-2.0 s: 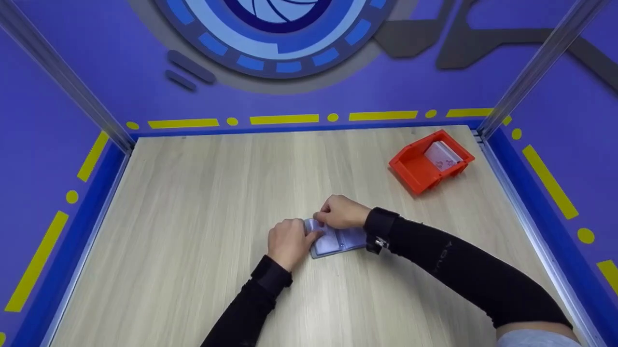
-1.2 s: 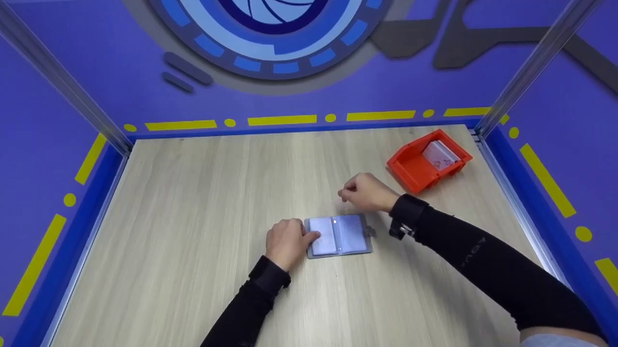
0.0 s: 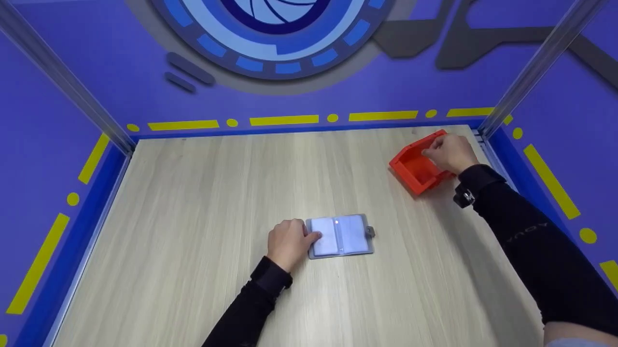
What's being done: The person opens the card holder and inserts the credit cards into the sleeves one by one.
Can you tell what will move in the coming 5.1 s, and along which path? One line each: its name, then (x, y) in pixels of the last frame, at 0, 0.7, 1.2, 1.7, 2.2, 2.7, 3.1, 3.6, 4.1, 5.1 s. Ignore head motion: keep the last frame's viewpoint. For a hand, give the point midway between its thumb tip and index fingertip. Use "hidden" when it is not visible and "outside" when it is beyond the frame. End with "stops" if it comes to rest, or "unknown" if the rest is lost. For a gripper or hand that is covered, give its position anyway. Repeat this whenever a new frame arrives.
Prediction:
pale pink credit card: (441, 156) (441, 156) (438, 156) (438, 155) (439, 154) (438, 154) (438, 153) (439, 152) (442, 145) (361, 190)
right hand: (428, 160) (447, 161) (449, 160) (452, 158) (454, 156) (450, 158) (450, 157) (451, 158) (451, 153) (370, 191)

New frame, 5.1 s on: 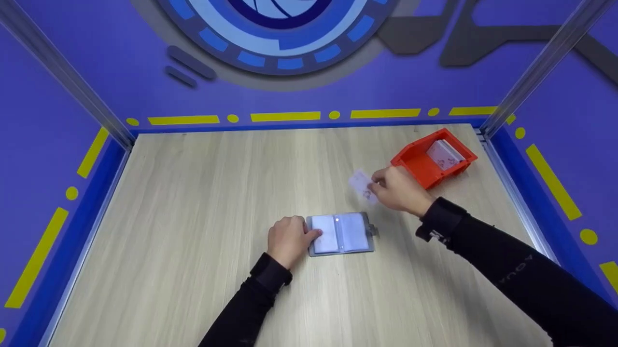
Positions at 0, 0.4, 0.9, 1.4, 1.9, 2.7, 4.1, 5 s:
pale pink credit card: (363, 188) (349, 213) (349, 224) (348, 227) (350, 230) (337, 230) (332, 231) (326, 233)
right hand: (371, 189) (359, 215) (361, 227) (361, 230) (363, 233) (353, 235) (353, 235) (343, 240)

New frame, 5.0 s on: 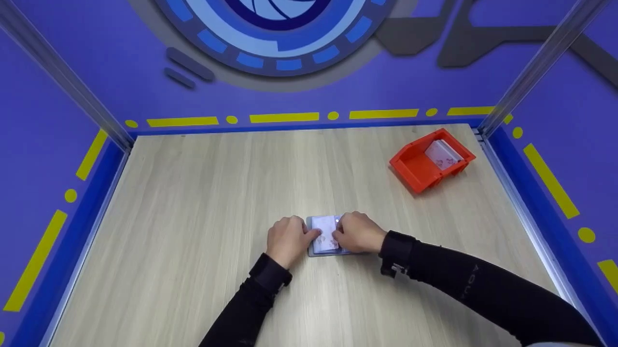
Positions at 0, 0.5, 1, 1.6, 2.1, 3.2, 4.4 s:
right hand: (343, 240) (340, 241) (340, 241) (361, 203) (408, 169) (364, 216) (352, 220)

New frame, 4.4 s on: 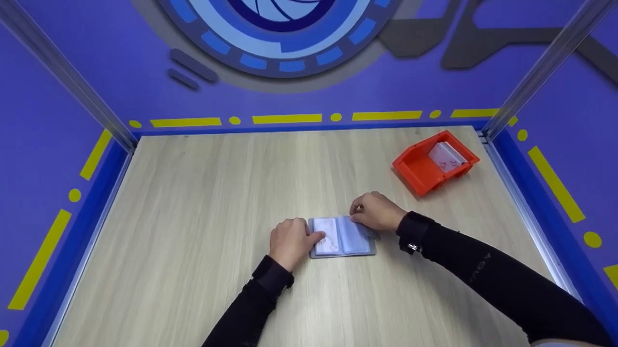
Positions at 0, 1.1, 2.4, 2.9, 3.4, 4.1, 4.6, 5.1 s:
right hand: (355, 222) (342, 218) (329, 226) (346, 212) (399, 169) (443, 160) (453, 163) (455, 161)

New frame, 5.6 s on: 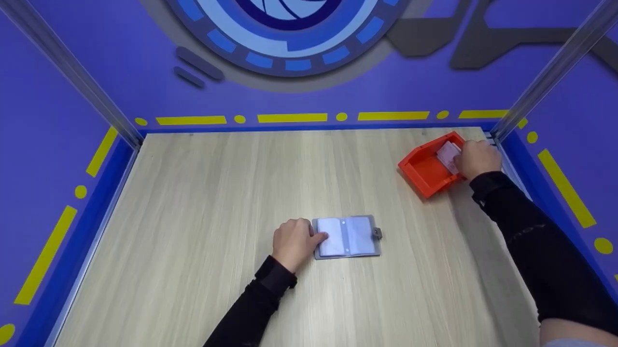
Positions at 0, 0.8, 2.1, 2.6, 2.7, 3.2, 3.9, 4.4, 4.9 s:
pale pink credit card: (449, 158) (450, 153) (376, 178) (360, 214) (358, 222) (355, 231) (346, 233) (342, 232) (339, 234)
right hand: (463, 161) (458, 162) (388, 190) (375, 223) (374, 228) (369, 237) (363, 237) (358, 238) (356, 241)

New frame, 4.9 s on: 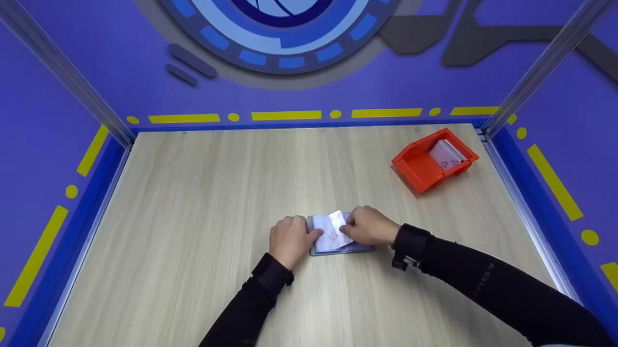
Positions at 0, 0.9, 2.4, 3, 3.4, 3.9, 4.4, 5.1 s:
right hand: (351, 236) (347, 237) (356, 215) (364, 219) (363, 223) (358, 222) stops

